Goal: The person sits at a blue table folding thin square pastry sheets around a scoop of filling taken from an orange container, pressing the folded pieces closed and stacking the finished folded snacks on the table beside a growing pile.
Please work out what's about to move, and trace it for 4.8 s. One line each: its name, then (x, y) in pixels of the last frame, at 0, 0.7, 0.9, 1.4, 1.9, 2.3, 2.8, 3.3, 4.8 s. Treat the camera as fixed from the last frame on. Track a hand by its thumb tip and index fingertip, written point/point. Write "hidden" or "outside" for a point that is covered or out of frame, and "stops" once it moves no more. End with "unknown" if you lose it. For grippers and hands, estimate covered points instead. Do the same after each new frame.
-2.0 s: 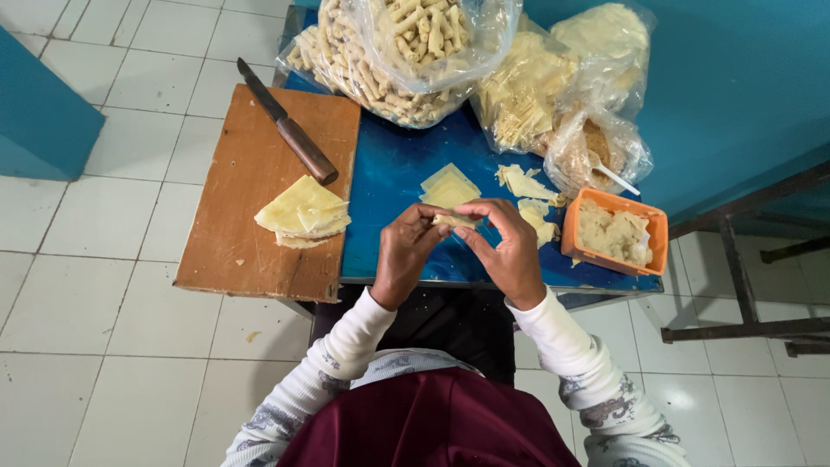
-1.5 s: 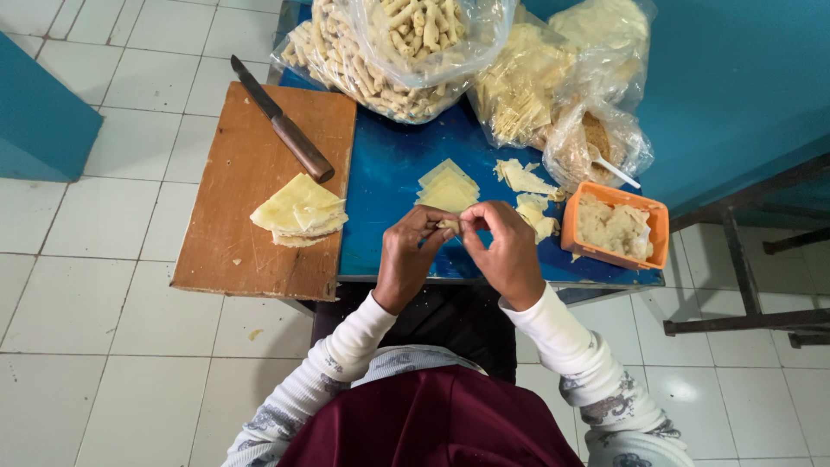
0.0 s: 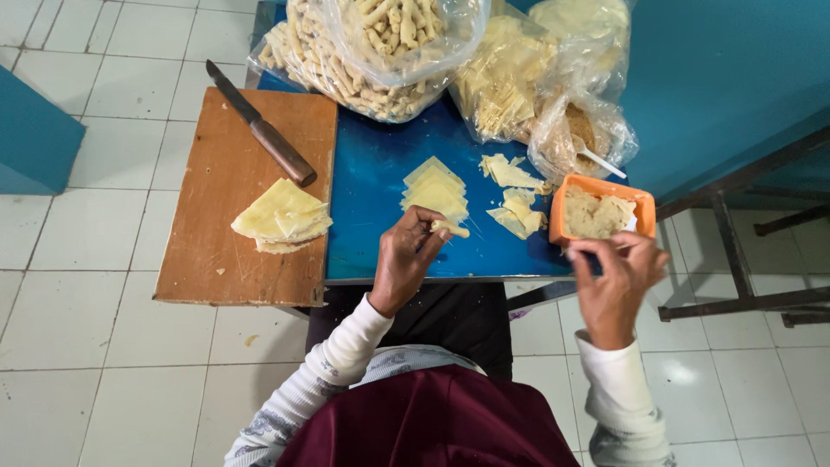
small rolled pastry: (449, 228) (450, 239) (459, 241) (437, 223) hidden hidden hidden hidden hidden
white plastic spoon: (602, 162) (602, 162) (602, 162) (602, 162) (602, 162) (602, 162) (596, 159) (598, 134) (457, 208)
left hand: (447, 230)/(442, 221) (455, 244)/(455, 233) (453, 246)/(454, 233) (431, 240)/(426, 222) (408, 219)/(397, 198) (426, 204)/(407, 182) (418, 209)/(407, 200) (421, 209)/(413, 203) (414, 201)/(414, 183)
right hand: (564, 252)/(574, 247) (460, 248)/(468, 240) (458, 251)/(483, 226) (444, 226)/(465, 180) (458, 88)/(443, 73) (474, 214)/(447, 199) (606, 149)/(610, 150) (610, 144)/(611, 141) (478, 214)/(476, 209)

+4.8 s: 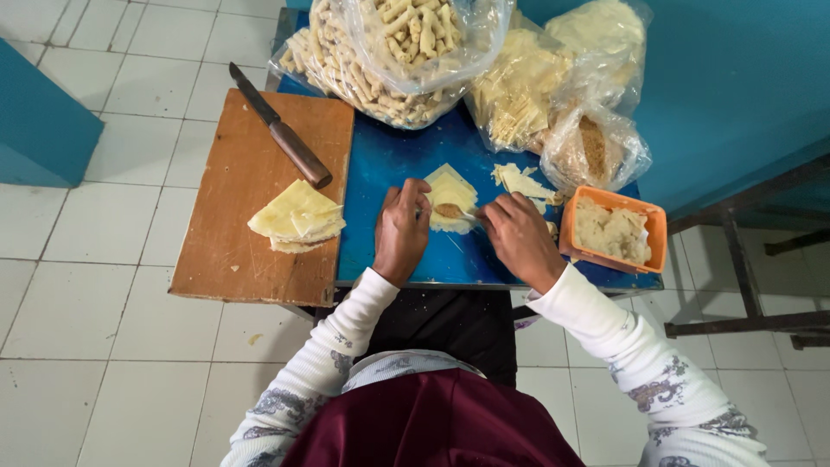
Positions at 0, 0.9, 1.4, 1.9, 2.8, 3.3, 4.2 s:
white plastic spoon: (467, 215) (603, 143) (605, 173) stops
left hand: (424, 206)/(426, 189) (428, 202)/(432, 185) (427, 210)/(431, 188) (431, 205)/(436, 185) (441, 214)/(441, 183) (445, 234)/(443, 205) (439, 200)/(444, 197)
right hand: (487, 222)/(486, 217) (613, 148)/(622, 158) (477, 224)/(485, 220) (472, 216)/(478, 215) (467, 229)/(461, 213) (465, 230)/(462, 220) (460, 203)/(461, 197)

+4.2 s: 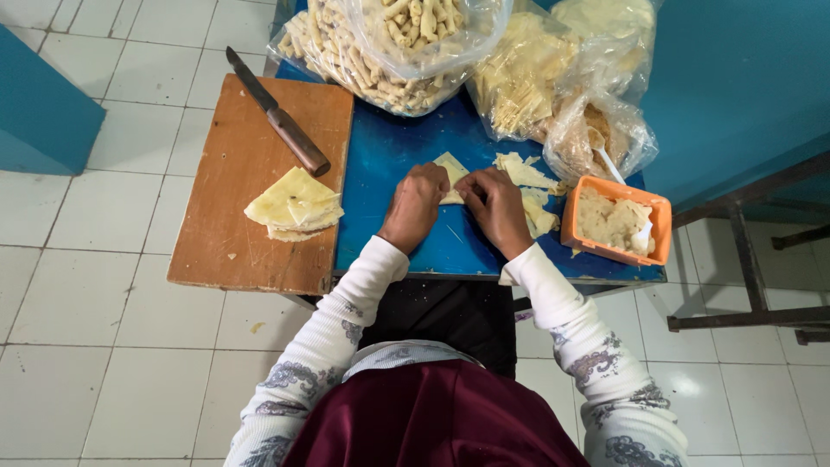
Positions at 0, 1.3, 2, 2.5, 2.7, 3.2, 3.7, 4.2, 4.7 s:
thin pastry wrapper: (451, 192) (453, 192) (452, 196) (449, 197) (445, 196) (440, 197) (467, 197) (463, 237) (467, 241)
left hand: (440, 189)/(445, 187) (445, 192)/(443, 192) (426, 202)/(432, 185) (437, 209)/(433, 184) (440, 209)/(436, 185) (441, 218)/(435, 183) (439, 215)/(435, 202) (433, 225)/(437, 214) (457, 249)/(454, 233)
right hand: (462, 193)/(463, 187) (459, 215)/(461, 204) (466, 207)/(475, 195) (467, 197)/(473, 194) (459, 193)/(457, 188) (439, 194)/(454, 194) (469, 187)/(474, 188) (467, 229)/(469, 225) (472, 232)/(461, 216)

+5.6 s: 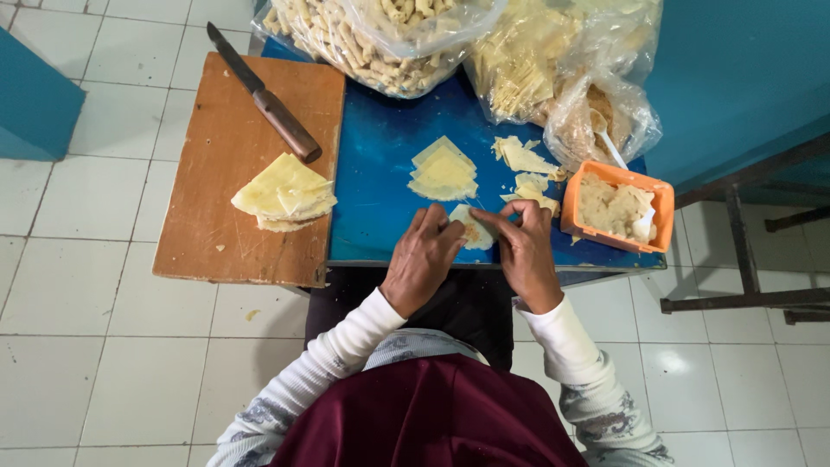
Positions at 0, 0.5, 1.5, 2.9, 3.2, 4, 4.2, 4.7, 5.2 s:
thin pastry wrapper: (472, 228) (465, 229) (454, 231) (454, 231) (454, 231) (457, 232) (456, 232) (453, 233) (453, 223)
white plastic spoon: (611, 148) (611, 148) (607, 133) (469, 233) (475, 235) (609, 156) stops
left hand: (462, 242)/(458, 233) (441, 233)/(438, 224) (419, 229)/(425, 210) (433, 227)/(428, 206) (437, 233)/(433, 209) (438, 246)/(440, 222) (439, 247)/(442, 222) (437, 240)/(446, 231) (448, 224)/(444, 221)
right hand: (503, 234)/(475, 210) (502, 241)/(467, 223) (614, 130)/(611, 128) (499, 243)/(492, 235) (509, 245)/(504, 235) (482, 248)/(489, 236) (485, 240)/(489, 237) (466, 252)/(465, 234) (461, 221)/(464, 215)

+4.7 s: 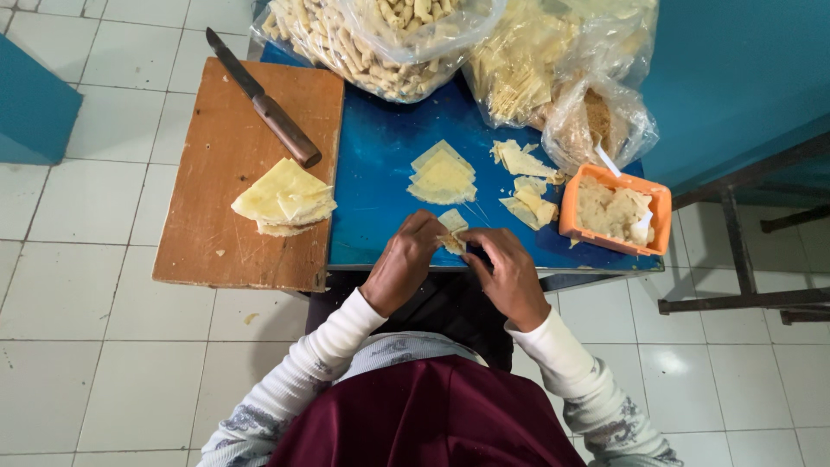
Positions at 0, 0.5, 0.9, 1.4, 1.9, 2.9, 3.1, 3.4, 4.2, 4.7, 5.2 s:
white plastic spoon: (607, 160) (607, 160) (607, 160) (607, 160) (607, 160) (607, 160) (607, 160) (607, 160) (607, 161) (608, 161) (603, 138)
left hand: (436, 243)/(445, 234) (447, 227)/(443, 225) (445, 247)/(445, 235) (444, 239)/(440, 235) (442, 235)/(438, 237) (447, 243)/(441, 231) (447, 239)/(440, 234) (441, 220)/(437, 211) (423, 193)/(414, 171) (424, 191)/(413, 182) (417, 183)/(416, 186)
right hand: (465, 255)/(464, 237) (460, 224)/(463, 218) (455, 247)/(457, 232) (454, 247)/(457, 236) (453, 251)/(457, 237) (462, 239)/(457, 226) (465, 244)/(458, 234) (475, 240)/(453, 211) (485, 12)/outside (592, 151)/(604, 149) (605, 126)/(601, 122)

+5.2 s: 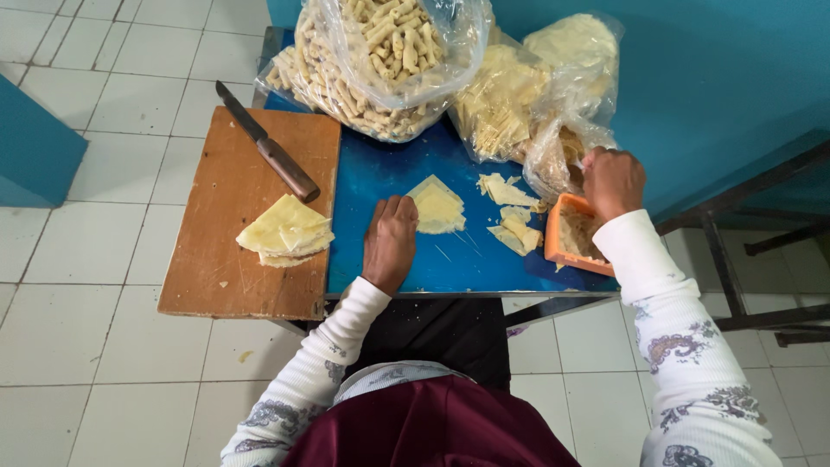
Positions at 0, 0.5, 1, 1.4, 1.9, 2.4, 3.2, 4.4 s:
white plastic spoon: (582, 170) (595, 165) (459, 214) (459, 213) (593, 152) (587, 182) stops
left hand: (410, 215)/(410, 218) (413, 219)/(411, 205) (419, 218)/(412, 202) (422, 220)/(419, 201) (433, 226)/(425, 202) (426, 237)/(425, 209) (437, 237)/(433, 216) (435, 208)/(431, 203)
right hand: (583, 159)/(580, 155) (587, 159)/(582, 149) (473, 218)/(471, 211) (479, 219)/(474, 214) (606, 143)/(613, 158) (462, 221)/(468, 213) (450, 209)/(451, 203) (441, 211)/(442, 206)

